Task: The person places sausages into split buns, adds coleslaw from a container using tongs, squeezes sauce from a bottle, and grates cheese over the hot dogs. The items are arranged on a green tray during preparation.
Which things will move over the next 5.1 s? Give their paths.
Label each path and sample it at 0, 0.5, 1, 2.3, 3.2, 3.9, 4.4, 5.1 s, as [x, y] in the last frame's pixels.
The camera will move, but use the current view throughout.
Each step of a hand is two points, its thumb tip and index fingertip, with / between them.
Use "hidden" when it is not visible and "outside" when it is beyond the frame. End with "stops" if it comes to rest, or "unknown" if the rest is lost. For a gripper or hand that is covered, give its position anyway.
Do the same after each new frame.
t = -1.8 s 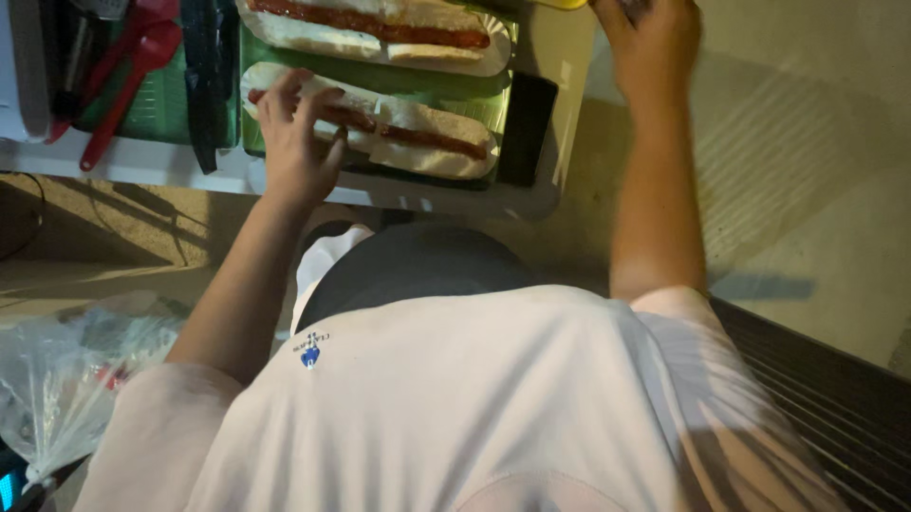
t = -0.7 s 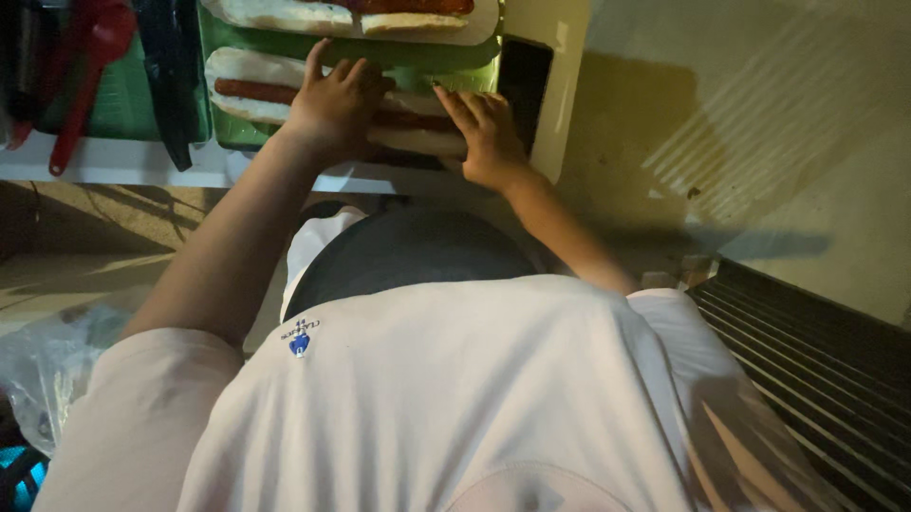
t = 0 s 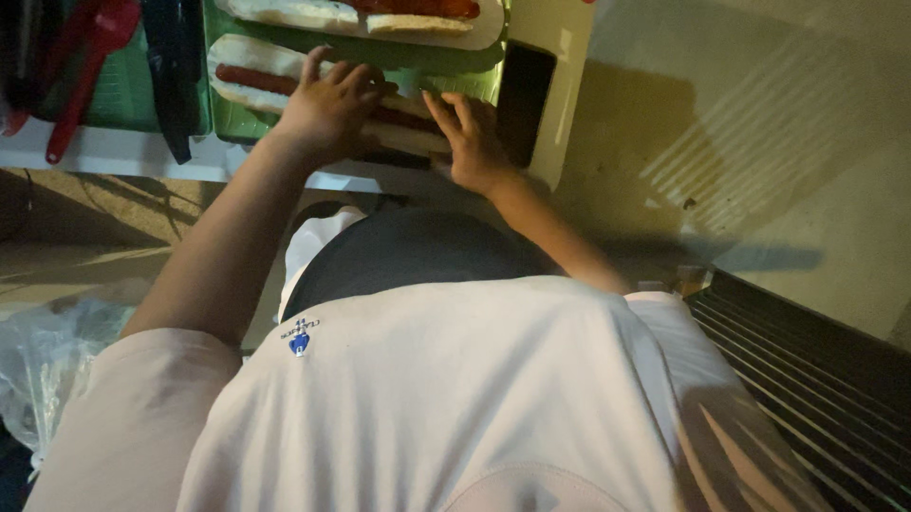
hot dog in a split bun on a paper liner: [359, 104] [348, 100] [347, 98] [339, 85] stops
blue jar lid: hidden hidden hidden hidden outside outside outside [198, 98]
left hand: [372, 136]/[385, 80] [258, 73]/[223, 20] [266, 82]/[219, 21] outside outside outside outside [120, 103]/outside
right hand: [448, 134]/[419, 83] [435, 156]/[428, 85] [427, 162]/[430, 81] outside outside outside unknown

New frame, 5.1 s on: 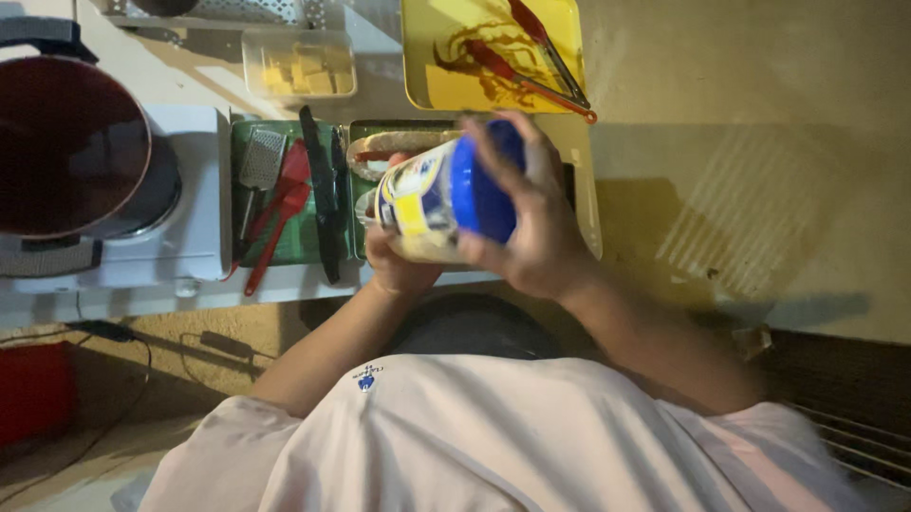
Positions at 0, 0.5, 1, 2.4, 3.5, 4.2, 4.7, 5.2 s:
plastic jar of coleslaw: [434, 199] [420, 237] [336, 268] hidden [346, 208] [366, 210] [376, 224] [368, 214]
blue jar lid: [488, 185] [462, 217] [394, 277] [281, 73] hidden hidden hidden hidden
red-tipped metal tongs: [535, 65] [535, 65] [535, 65] [535, 65] [599, 55] [462, 190] [456, 223] [454, 208]
left hand: [385, 224]/[411, 157] [351, 234]/[428, 191] [280, 250]/[352, 199] unknown
right hand: [456, 252]/[462, 138] [471, 350]/[429, 278] [474, 266]/[363, 306] [352, 89]/[372, 27] [611, 106]/[624, 53] [526, 228]/[499, 146] [503, 240]/[471, 186] [510, 231]/[484, 170]

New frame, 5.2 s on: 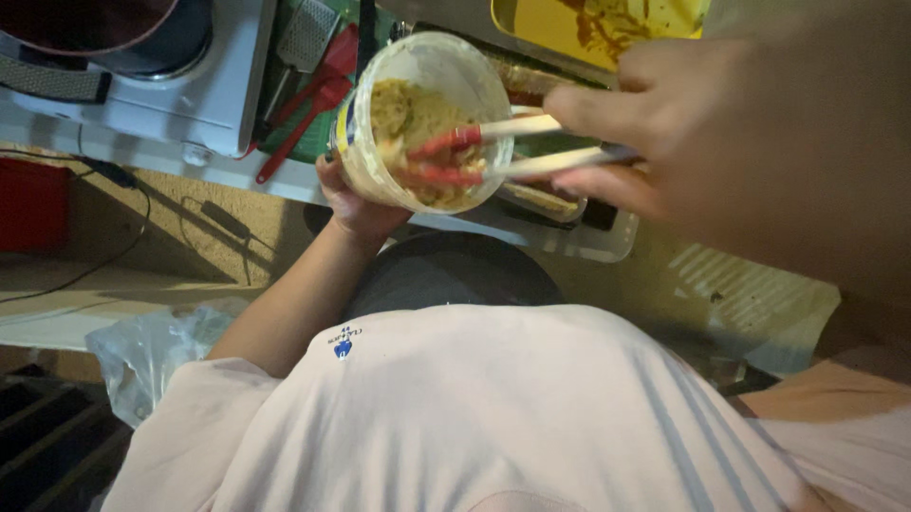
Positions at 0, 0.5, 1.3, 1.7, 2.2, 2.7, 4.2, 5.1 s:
plastic jar of coleslaw: [423, 127] [423, 129] [412, 116] [399, 101] [398, 102] [401, 99] [292, 103] [301, 97]
red-tipped metal tongs: [520, 146] [505, 130] [546, 113] [513, 106] [560, 104] [566, 83] [496, 78] [527, 99]
left hand: [325, 156]/[401, 92] [317, 161]/[390, 92] [322, 148]/[391, 81] [303, 135]/[376, 68] [306, 130]/[381, 62] [315, 132]/[383, 75] [211, 149]/[273, 73] [210, 121]/[276, 60]
right hand: [576, 192]/[569, 111] [558, 170]/[561, 89] [579, 152]/[587, 61] [578, 171]/[589, 70] [616, 161]/[619, 54] [622, 124]/[622, 39] [515, 112]/[526, 68] [529, 128]/[543, 98]

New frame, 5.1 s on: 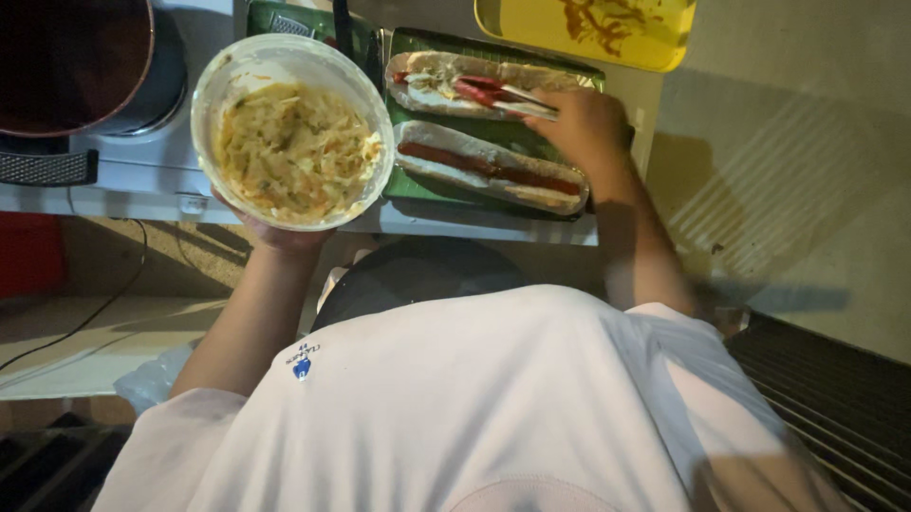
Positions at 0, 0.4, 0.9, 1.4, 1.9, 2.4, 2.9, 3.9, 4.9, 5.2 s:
plastic jar of coleslaw: [293, 135] [296, 137] [311, 133] [403, 117] [424, 109] [424, 100] [402, 113] [351, 133] stops
red-tipped metal tongs: [520, 100] [535, 101] [529, 104] [544, 144] [565, 128] [556, 104] [613, 86] [535, 109] [598, 120] [606, 122]
left hand: [207, 176]/[261, 99] [209, 173]/[269, 96] [235, 176]/[287, 90] [324, 137]/[371, 70] [346, 127]/[408, 76] [346, 126]/[406, 74] [329, 142]/[383, 83] [277, 171]/[325, 105] [281, 172]/[332, 106] [280, 170]/[333, 107]
right hand: [523, 126]/[534, 93] [542, 127]/[554, 95] [540, 133]/[557, 100] [584, 185]/[595, 111] [593, 159]/[598, 97] [595, 136]/[602, 68] [650, 136]/[668, 81] [544, 135]/[556, 100] [609, 143]/[627, 120] [614, 144]/[630, 126]

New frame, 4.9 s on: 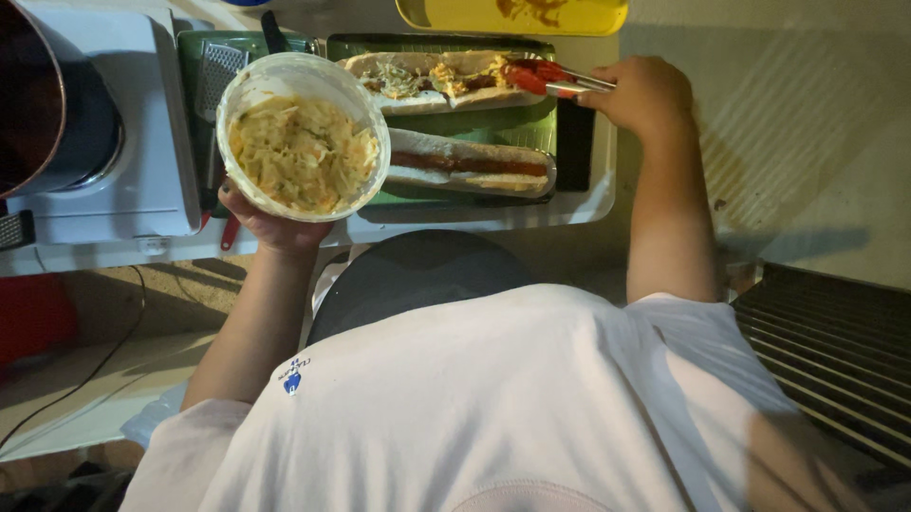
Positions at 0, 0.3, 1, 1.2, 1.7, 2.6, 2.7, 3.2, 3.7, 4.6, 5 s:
plastic jar of coleslaw: [302, 139] [302, 139] [300, 139] [299, 137] [300, 138] [300, 139] [299, 139] [292, 145] [293, 145] [347, 121] [341, 114]
red-tipped metal tongs: [564, 81] [573, 81] [557, 84] [547, 81] [507, 84] [567, 77] [567, 76] [551, 86] [558, 83] [405, 128] [426, 85]
left hand: [226, 190]/[272, 113] [225, 188]/[273, 113] [224, 187]/[270, 112] [223, 183]/[271, 108] [224, 183]/[272, 105] [223, 189]/[268, 113] [223, 190]/[270, 114] [221, 197]/[266, 121] [229, 199]/[268, 123] [265, 160]/[329, 96] [265, 157]/[313, 90]
right hand: [579, 102]/[595, 75] [585, 102]/[599, 81] [564, 106]/[584, 77] [560, 105]/[573, 84] [518, 109]/[532, 77] [576, 100]/[588, 87] [578, 98]/[591, 85] [562, 108]/[576, 92] [579, 108]/[586, 91] [439, 149]/[428, 90] [485, 106]/[465, 45]

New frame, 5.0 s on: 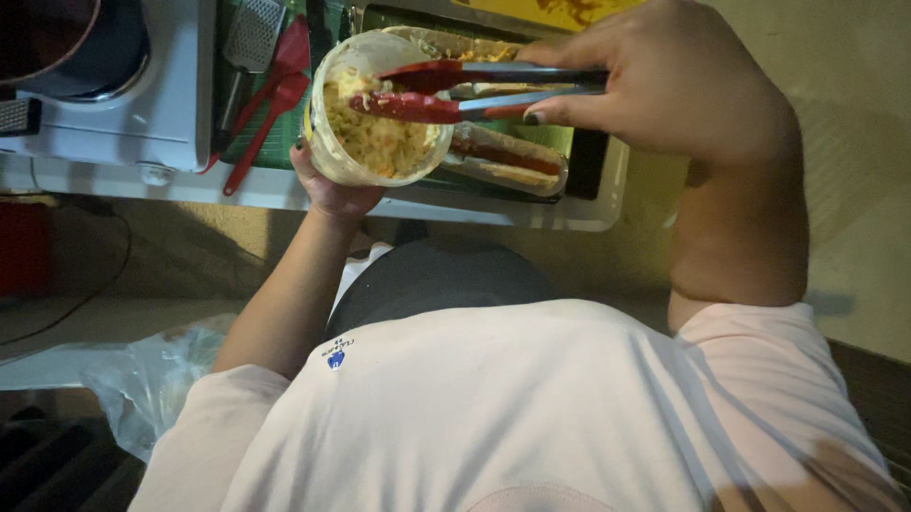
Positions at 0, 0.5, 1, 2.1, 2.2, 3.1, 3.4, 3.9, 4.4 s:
plastic jar of coleslaw: [379, 112] [299, 129] [287, 134] [290, 139] [290, 137] [286, 139] [290, 139] [296, 142] [342, 131]
red-tipped metal tongs: [484, 91] [503, 93] [467, 131] [509, 147] [505, 143] [501, 141] [509, 143] [479, 120] [531, 106]
left hand: [296, 144]/[353, 86] [240, 176]/[280, 102] [224, 191]/[258, 115] [225, 197]/[258, 119] [224, 194]/[258, 116] [224, 197]/[260, 120] [223, 194]/[261, 114] [226, 195]/[262, 116] [265, 175]/[301, 97]
right hand: [543, 121]/[531, 57] [548, 123]/[550, 82] [483, 157]/[487, 115] [524, 169]/[532, 138] [514, 165]/[520, 132] [521, 159]/[527, 130] [529, 157]/[536, 129] [494, 148]/[502, 113] [573, 149]/[582, 78]

